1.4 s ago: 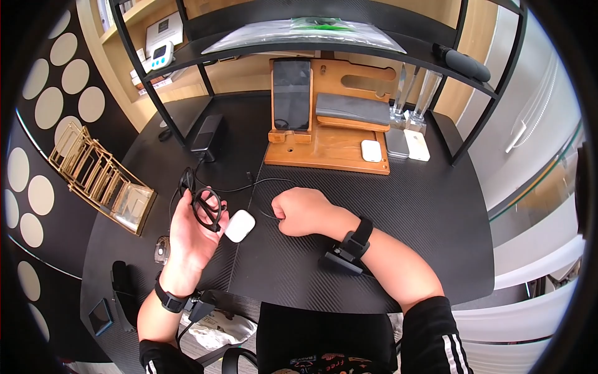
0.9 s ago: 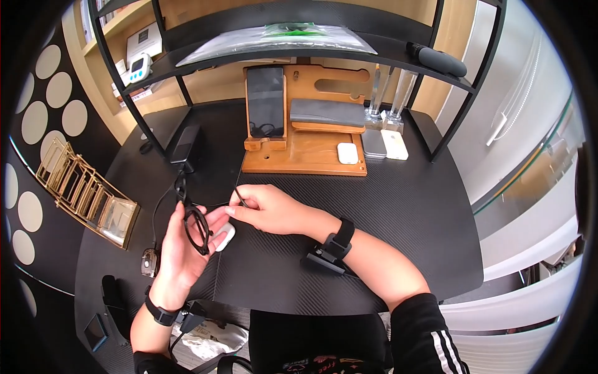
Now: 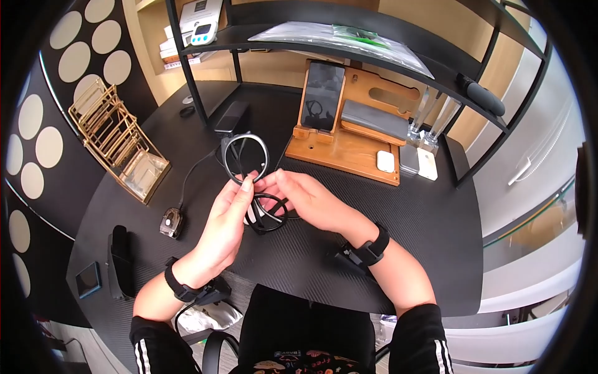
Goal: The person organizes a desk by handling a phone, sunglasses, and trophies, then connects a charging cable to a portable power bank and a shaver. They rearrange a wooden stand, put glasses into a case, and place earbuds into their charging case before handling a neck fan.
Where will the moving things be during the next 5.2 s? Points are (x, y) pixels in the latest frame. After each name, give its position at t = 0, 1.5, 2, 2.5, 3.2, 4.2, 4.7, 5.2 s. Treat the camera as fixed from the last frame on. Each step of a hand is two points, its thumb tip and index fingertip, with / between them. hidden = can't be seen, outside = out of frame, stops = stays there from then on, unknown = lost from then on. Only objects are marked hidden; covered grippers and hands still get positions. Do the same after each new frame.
black-framed glasses: (255, 183) (289, 147) (283, 179) (295, 139) (338, 124) (273, 160) (267, 180) (268, 188)
black leather glasses case: (120, 262) (153, 186) (266, 178) (275, 190) (270, 173) (263, 174) (267, 171) (273, 171)
left hand: (246, 180)/(264, 181) (172, 164)/(163, 136) (264, 176)/(276, 166) (270, 193)/(276, 175) (251, 172)/(227, 137) (239, 165)/(218, 147) (243, 169)/(217, 147) (256, 178)/(225, 141)
right hand: (269, 182)/(261, 189) (284, 175)/(294, 158) (261, 191)/(274, 177) (291, 180)/(290, 167) (313, 149)/(326, 141) (272, 193)/(286, 143) (269, 192)/(270, 169) (274, 209)/(272, 172)

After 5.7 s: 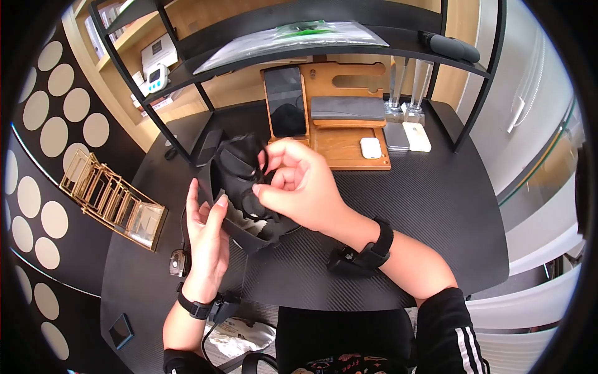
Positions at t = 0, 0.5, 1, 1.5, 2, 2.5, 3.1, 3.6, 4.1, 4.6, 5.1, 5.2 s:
black-framed glasses: (250, 180) (239, 190) (237, 196) (226, 201) (236, 217) (235, 197) (237, 196) (236, 206) hidden hidden hidden hidden
black leather glasses case: (240, 202) (244, 203) (243, 203) (246, 197) (242, 200) (242, 202) (247, 196) (245, 204) (232, 204) (231, 205) (196, 221) (198, 215)
left hand: (223, 200)/(199, 180) (213, 196)/(210, 179) (215, 197)/(211, 180) (210, 198)/(204, 179) (211, 197)/(202, 180) (217, 200)/(198, 178) (242, 209)/(208, 180) (217, 202)/(200, 182) (233, 217)/(194, 183) (227, 209)/(188, 182) (175, 211)/(195, 171) (175, 207)/(193, 170)
right hand: (257, 191)/(260, 163) (270, 206)/(269, 201) (264, 214)/(263, 210) (257, 225)/(245, 217) (262, 223)/(252, 221) (250, 219)/(252, 211) (253, 228)/(252, 225) (257, 177)/(239, 169) (242, 226)/(242, 173) (235, 226)/(245, 168) (242, 228)/(238, 200) (245, 228)/(241, 204)

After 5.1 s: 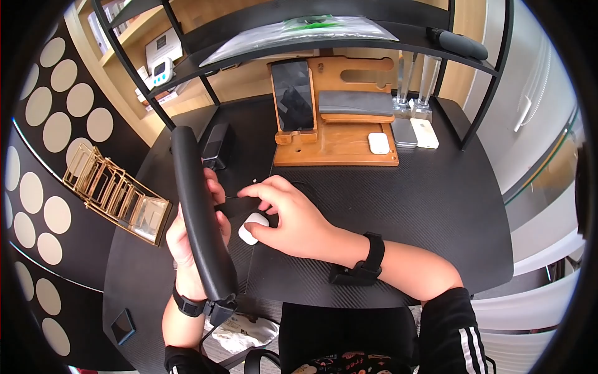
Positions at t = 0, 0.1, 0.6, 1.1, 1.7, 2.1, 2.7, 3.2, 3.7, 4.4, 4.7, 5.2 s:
black leather glasses case: (202, 215) (204, 208) (220, 213) (237, 200) (240, 199) (238, 198) (237, 197) (233, 194) (238, 195) (227, 187) (234, 190) (240, 193)
left hand: (180, 204)/(201, 164) (180, 201)/(199, 163) (202, 206)/(212, 171) (238, 202)/(218, 168) (227, 198)/(220, 172) (215, 200)/(223, 179) (216, 200)/(224, 177) (240, 223)/(217, 172) (242, 233)/(222, 173) (231, 210)/(211, 169) (238, 215)/(217, 172) (228, 215)/(223, 172)
right hand: (249, 223)/(245, 194) (252, 222)/(248, 198) (248, 213)/(267, 219) (252, 210)/(268, 212) (248, 221)/(248, 205) (248, 221)/(264, 207) (251, 225)/(264, 211) (251, 217)/(263, 200) (249, 215)/(263, 190) (250, 204)/(262, 185) (250, 202)/(268, 196) (251, 196)/(267, 194)

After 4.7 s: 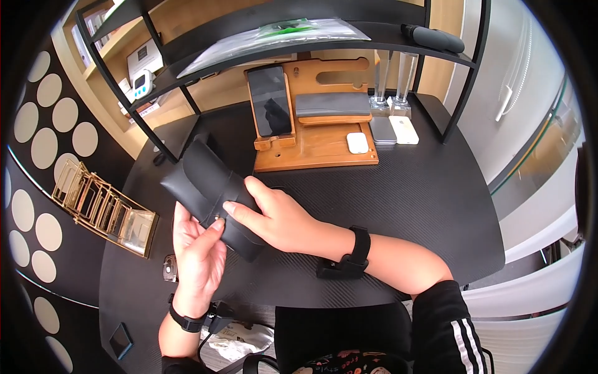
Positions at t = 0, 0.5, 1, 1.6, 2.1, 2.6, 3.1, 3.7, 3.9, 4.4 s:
black leather glasses case: (215, 198) (221, 201) (408, 148) (437, 138) (426, 134) (428, 134) (421, 134) stops
black charging cable with yellow tag: hidden hidden (272, 188) (272, 188) (272, 188) (272, 188) (272, 188) (272, 188) (237, 203) (292, 173)
left hand: (219, 223)/(197, 182) (209, 223)/(203, 182) (234, 226)/(239, 198) (298, 289)/(315, 272) (298, 289)/(316, 272) (299, 287)/(316, 273) (299, 286)/(315, 274) (228, 239)/(217, 225) (243, 248)/(231, 220) (237, 247)/(230, 224)
right hand: (230, 209)/(248, 202) (231, 203)/(246, 200) (421, 147)/(417, 148) (442, 137)/(448, 138) (435, 133)/(452, 132) (439, 145)/(454, 140) (443, 148)/(462, 138) (241, 204)/(256, 192) (241, 208)/(255, 197) (251, 201)/(258, 198)

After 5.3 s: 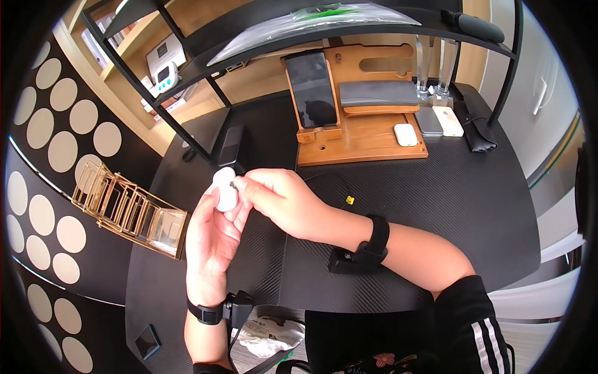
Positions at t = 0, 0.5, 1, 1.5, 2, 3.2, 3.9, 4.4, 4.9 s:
white rounded earbud case: (225, 189) (223, 191) (231, 192) (235, 193) (244, 195) (371, 136) (362, 134) (368, 135) (377, 133)
black charging cable with yellow tag: (327, 175) (329, 177) (334, 173) (335, 175) (305, 237) (321, 189) (318, 187) (317, 188) (322, 186)
left hand: (214, 190)/(226, 178) (210, 190)/(220, 178) (224, 191)/(224, 177) (229, 192)/(229, 178) (250, 204)/(236, 171) (321, 266)/(303, 214) unknown
right hand: (239, 182)/(244, 202) (246, 191)/(254, 201) (252, 195)/(263, 208) (255, 195)/(265, 209) (249, 189)/(251, 193) (377, 128)/(379, 144) (361, 133)/(373, 131) (365, 140)/(387, 137) (371, 139)/(393, 135)

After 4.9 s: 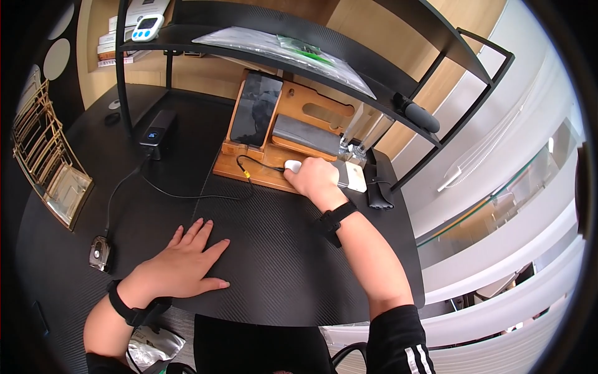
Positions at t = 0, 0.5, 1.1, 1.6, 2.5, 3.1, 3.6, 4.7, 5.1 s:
white rounded earbud case: (293, 168) (299, 170) stops
small white square earbud case: (322, 175) (322, 175) (322, 175) (322, 175) (332, 174) (334, 175) (331, 177) (336, 176) (329, 176)
black charging cable with yellow tag: (234, 198) (234, 200) (242, 168) (230, 150) (246, 161) (241, 162) (237, 191) (236, 169) (236, 169)
right hand: (288, 171)/(307, 174) (275, 170)/(279, 157) (250, 168)/(250, 156) (265, 147)/(269, 151) (329, 172)/(331, 167) (328, 177)/(330, 171) (318, 183)/(321, 171) (329, 173)/(329, 169) (320, 178)/(325, 167)

